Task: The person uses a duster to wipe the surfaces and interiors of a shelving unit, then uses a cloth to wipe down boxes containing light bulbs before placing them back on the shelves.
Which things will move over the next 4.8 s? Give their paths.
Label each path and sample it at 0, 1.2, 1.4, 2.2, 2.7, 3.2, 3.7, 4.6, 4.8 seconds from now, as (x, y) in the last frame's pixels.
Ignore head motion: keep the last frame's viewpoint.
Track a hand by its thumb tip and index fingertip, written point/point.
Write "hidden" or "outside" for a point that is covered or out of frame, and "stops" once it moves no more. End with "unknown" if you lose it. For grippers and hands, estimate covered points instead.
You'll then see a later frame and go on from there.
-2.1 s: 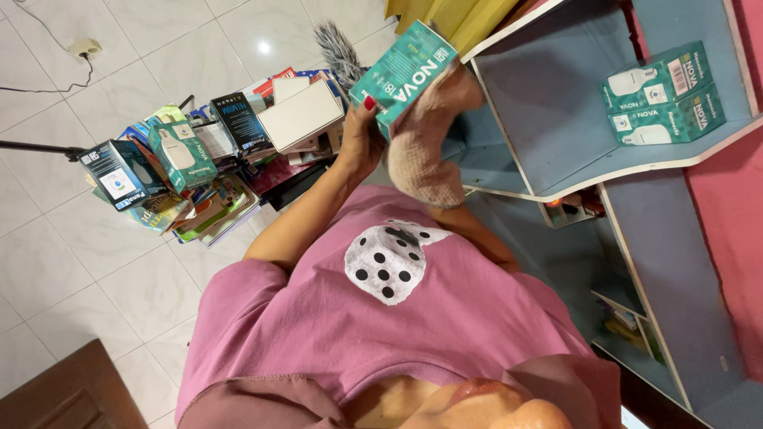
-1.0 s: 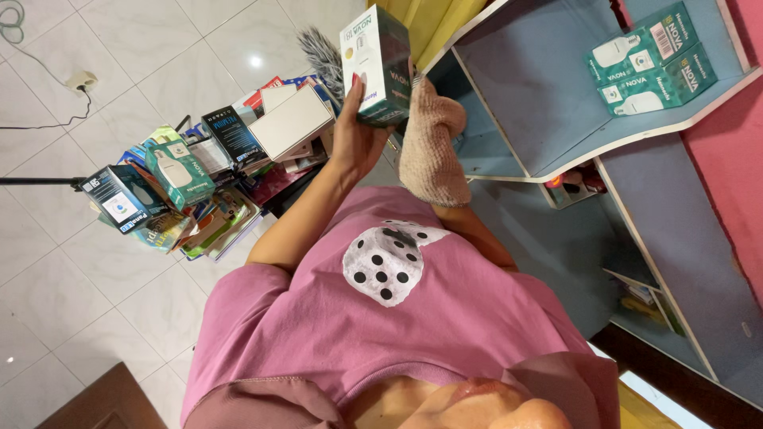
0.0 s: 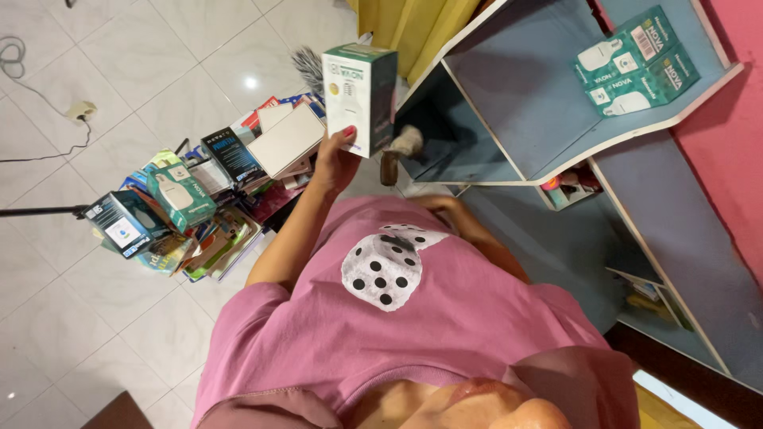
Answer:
green and white NOVA bulb box: (360, 98) (282, 115) (286, 123) (296, 121) (332, 114) (329, 115) (391, 98) (479, 88) (523, 95)
beige knitted cloth: (405, 143) (380, 163) (359, 164) (390, 174) (400, 181) (396, 185) (443, 91) (468, 160) (511, 176)
gray fluffy duster: (310, 69) (355, 71) (363, 61) (334, 96) (358, 108) (359, 113) (338, 98) stops
left hand: (347, 132)/(353, 106) (292, 142)/(284, 121) (293, 149)/(285, 130) (302, 148)/(286, 124) (336, 142)/(321, 115) (333, 140)/(324, 117) (392, 135)/(365, 85) (469, 129)/(451, 71) (506, 128)/(502, 72)
right hand: (411, 193)/(417, 172) (362, 151)/(370, 142) (359, 158)/(364, 152) (379, 171)/(398, 135) (389, 176)/(394, 149) (384, 167)/(393, 162) (419, 150)/(411, 128) (477, 164)/(467, 169) (538, 171)/(547, 153)

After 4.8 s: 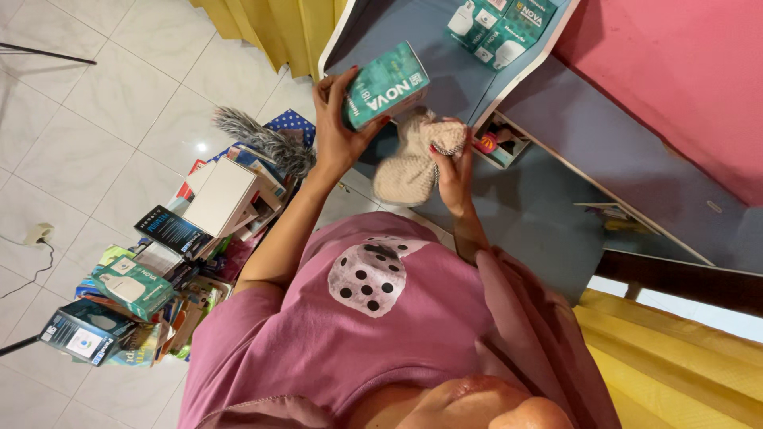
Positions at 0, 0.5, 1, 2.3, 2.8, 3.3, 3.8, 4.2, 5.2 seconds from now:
green and white NOVA bulb box: (385, 86) (474, 73) (492, 71) (493, 60) stops
beige knitted cloth: (415, 161) (472, 148) (469, 156) (465, 158) (428, 147) (288, 201) (168, 288) (146, 280) (74, 252)
left hand: (384, 121)/(348, 74) (463, 99)/(468, 31) (470, 98)/(470, 61) (455, 107)/(443, 64) (362, 150)/(315, 122) (250, 210)/(183, 205) (166, 280)/(95, 304) (170, 285)/(103, 303) (146, 279)/(55, 286)
right hand: (435, 148)/(437, 129) (491, 160)/(505, 142) (484, 163)/(486, 154) (480, 159)/(478, 151) (432, 145)/(423, 123) (293, 194)/(276, 178) (177, 282)/(155, 267) (157, 272)/(127, 272) (115, 281)/(67, 258)

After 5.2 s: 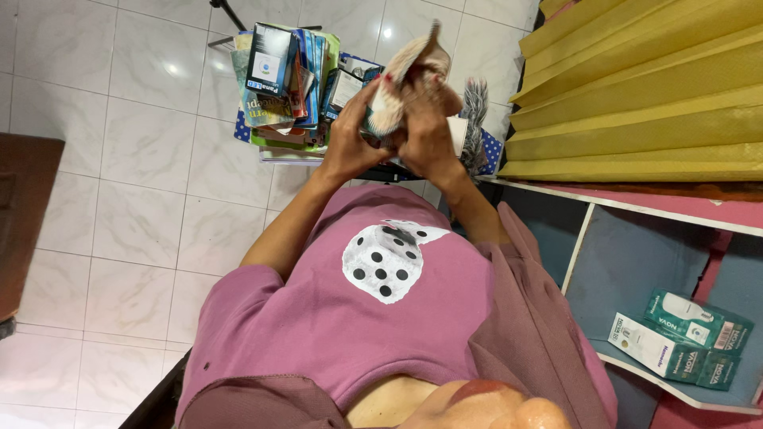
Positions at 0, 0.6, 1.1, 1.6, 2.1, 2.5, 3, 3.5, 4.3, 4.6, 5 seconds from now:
beige knitted cloth: (408, 81) (432, 96) (425, 126) (452, 85) (461, 105) (456, 132) (442, 159) (446, 237) (589, 317) (566, 304) (570, 298)
green and white NOVA bulb box: hidden (399, 81) (416, 82) (417, 126) (415, 146) (389, 127) (408, 118) (486, 190) (632, 290) (653, 302) (671, 319)
left hand: (394, 147)/(379, 82) (385, 127)/(393, 76) (373, 107)/(411, 108) (390, 119)/(401, 86) (399, 168)/(405, 94) (390, 145)/(396, 109) (404, 116)/(398, 99) (486, 196)/(470, 159) (613, 305)/(647, 281) (633, 309)/(673, 291) (649, 318)/(694, 308)
right hand: (384, 121)/(402, 78) (399, 148)/(397, 111) (394, 158)/(389, 133) (458, 123)/(452, 109) (432, 146)/(433, 125) (480, 148)/(489, 118) (413, 171)/(428, 146) (502, 235)/(496, 214) (582, 303)/(613, 310) (561, 304)/(601, 312) (568, 299)/(598, 305)

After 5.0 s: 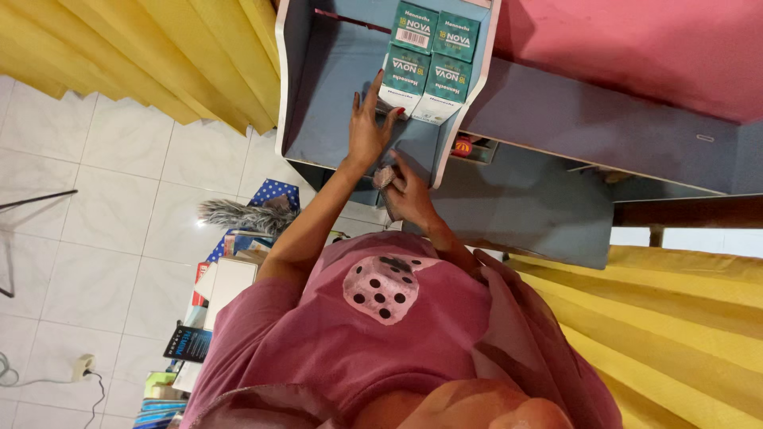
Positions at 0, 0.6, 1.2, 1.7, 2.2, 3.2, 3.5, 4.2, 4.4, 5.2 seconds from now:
beige knitted cloth: (385, 181) (386, 179) (394, 184) (374, 186) (303, 253) outside outside outside outside outside
black and blue PanaLED bulb box: outside outside outside outside outside outside outside (133, 425) outside outside
left hand: (400, 110)/(381, 73) (405, 119)/(372, 69) (381, 151)/(342, 112) (344, 194)/(287, 172) (293, 273)/(231, 272) outside outside outside outside outside
right hand: (385, 185)/(393, 150) (380, 182)/(390, 151) (402, 180)/(397, 163) (377, 182)/(369, 153) (309, 248)/(287, 224) outside outside outside outside outside

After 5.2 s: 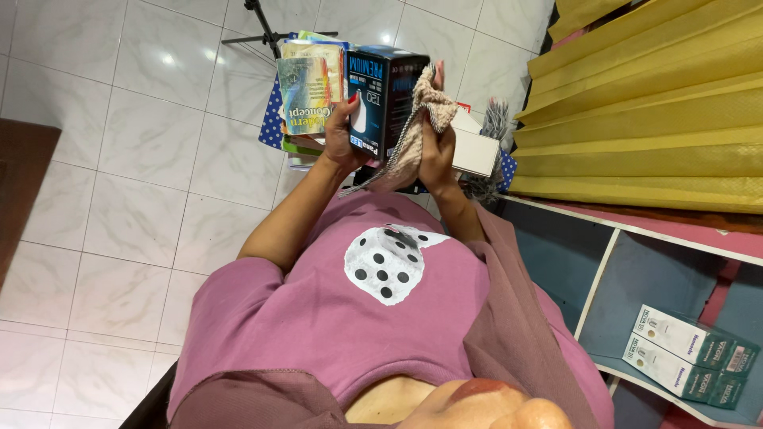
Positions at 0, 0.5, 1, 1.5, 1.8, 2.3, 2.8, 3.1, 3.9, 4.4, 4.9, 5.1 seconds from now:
beige knitted cloth: (417, 129) (401, 135) (397, 155) (398, 173) (421, 178) (517, 230) (574, 319) (606, 349) (611, 288) (612, 290) (612, 290) (615, 298)
black and blue PanaLED bulb box: (381, 101) (388, 97) (384, 102) (396, 105) (409, 107) (503, 181) (554, 276) (591, 292) (674, 293) (689, 302) stops
left hand: (358, 102)/(382, 95) (390, 127)/(367, 69) (361, 116)/(370, 87) (391, 146)/(374, 80) (418, 147)/(394, 82) (502, 192)/(500, 155) (549, 305)/(606, 284) (599, 327)/(646, 298) (680, 310)/(741, 291) (696, 316)/(757, 301) (684, 308)/(740, 284) (651, 293)/(695, 278)
right hand: (427, 120)/(430, 93) (400, 135)/(409, 100) (413, 145)/(412, 123) (433, 135)/(405, 115) (456, 153)/(435, 133) (502, 219)/(517, 215) (565, 308)/(613, 321) (594, 334)/(644, 355) (606, 294)/(632, 293) (607, 292)/(632, 294) (606, 295)/(632, 296) (614, 300)/(642, 299)

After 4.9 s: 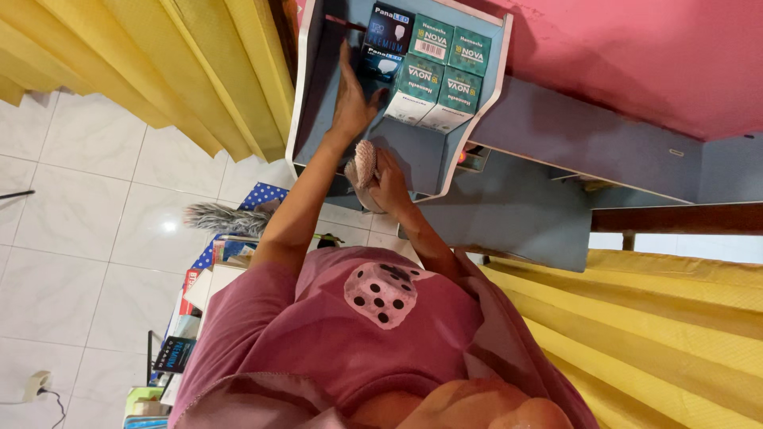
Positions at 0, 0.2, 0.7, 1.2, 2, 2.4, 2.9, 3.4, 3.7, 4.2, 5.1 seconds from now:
beige knitted cloth: (364, 170) (369, 176) (373, 208) (333, 294) (275, 409) (268, 400) outside outside outside (254, 345) outside
black and blue PanaLED bulb box: (174, 355) (174, 355) (174, 355) (174, 355) (174, 355) (174, 416) outside outside outside outside outside
left hand: (381, 89)/(340, 45) (365, 126)/(341, 87) (336, 225)/(285, 199) (314, 315)/(252, 321) (227, 372)/(143, 376) outside outside outside outside outside outside
right hand: (370, 175)/(370, 149) (373, 174)/(369, 149) (374, 220)/(378, 179) (337, 306)/(317, 275) (285, 417)/(269, 407) (268, 392)/(256, 378) outside outside outside (257, 367)/(239, 352) outside

